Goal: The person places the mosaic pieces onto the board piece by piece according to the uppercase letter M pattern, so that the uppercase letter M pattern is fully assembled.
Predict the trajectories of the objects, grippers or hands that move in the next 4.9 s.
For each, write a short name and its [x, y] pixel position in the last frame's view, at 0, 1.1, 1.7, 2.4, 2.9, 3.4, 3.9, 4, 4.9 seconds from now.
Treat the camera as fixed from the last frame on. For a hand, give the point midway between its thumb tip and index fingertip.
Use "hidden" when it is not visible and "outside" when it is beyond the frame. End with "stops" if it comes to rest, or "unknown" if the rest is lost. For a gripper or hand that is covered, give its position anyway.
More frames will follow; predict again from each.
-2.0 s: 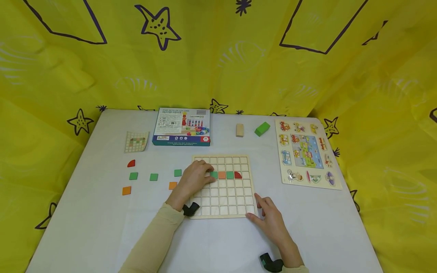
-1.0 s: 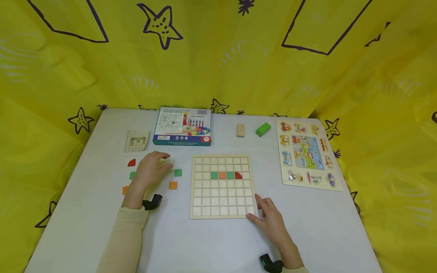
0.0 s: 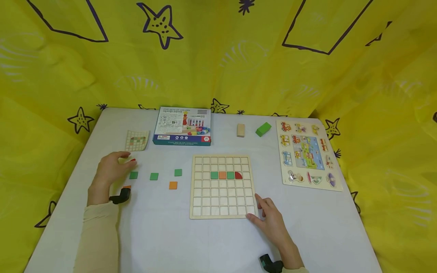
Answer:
red quarter-circle tile: [132, 161] [132, 161] [132, 160] [141, 154] [158, 156] [175, 158] [195, 164] [197, 165] [206, 173]
left hand: [135, 159] [136, 163] [136, 163] [146, 157] [164, 158] [181, 161] [201, 168] [203, 169] [212, 175]

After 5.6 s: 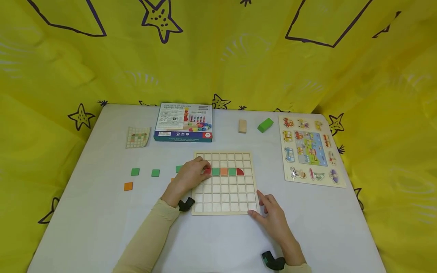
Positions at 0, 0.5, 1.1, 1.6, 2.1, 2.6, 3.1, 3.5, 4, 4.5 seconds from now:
left hand: [214, 172] [213, 172] [185, 161] [156, 162] [142, 168] [140, 172] [139, 172] [140, 172] [138, 172] [140, 168]

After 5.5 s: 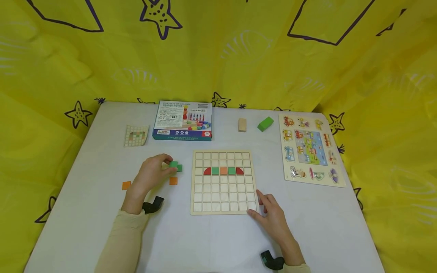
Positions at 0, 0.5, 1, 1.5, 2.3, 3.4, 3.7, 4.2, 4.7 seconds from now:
green square tile: [173, 165] [189, 169] [203, 176] [207, 179] stops
left hand: [177, 166] [193, 172] [207, 178] [211, 181] [212, 181] [166, 167] [157, 170] stops

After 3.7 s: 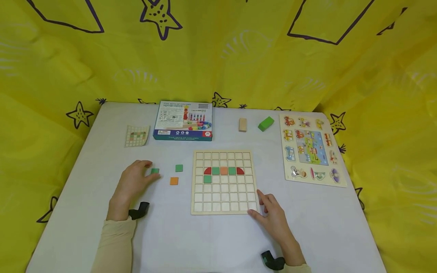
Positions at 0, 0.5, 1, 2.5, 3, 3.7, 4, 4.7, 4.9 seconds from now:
green square tile: [155, 171] [155, 171] [154, 172] [166, 163] [189, 161] [212, 167] [218, 170] [225, 176] [225, 177]
left hand: [158, 170] [158, 173] [156, 173] [169, 165] [193, 163] [215, 169] [222, 173] [230, 180] [229, 181]

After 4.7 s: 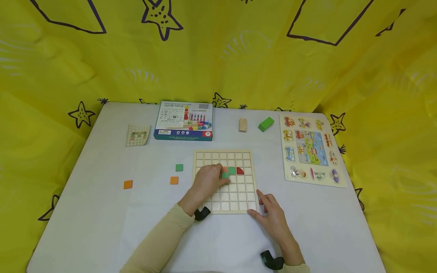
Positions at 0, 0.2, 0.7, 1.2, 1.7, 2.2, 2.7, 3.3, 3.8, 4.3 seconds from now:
left hand: [229, 179] [229, 180] [228, 181] [227, 181] [228, 181] [215, 172] [190, 163] [182, 170] [183, 169] [180, 164]

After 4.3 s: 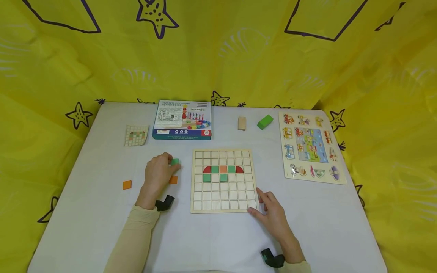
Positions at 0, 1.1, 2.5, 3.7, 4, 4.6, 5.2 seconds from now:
green square tile: [175, 162] [200, 156] [238, 168] [241, 176] stops
left hand: [178, 164] [204, 158] [243, 171] [245, 179] [245, 179] [238, 172] [203, 162]

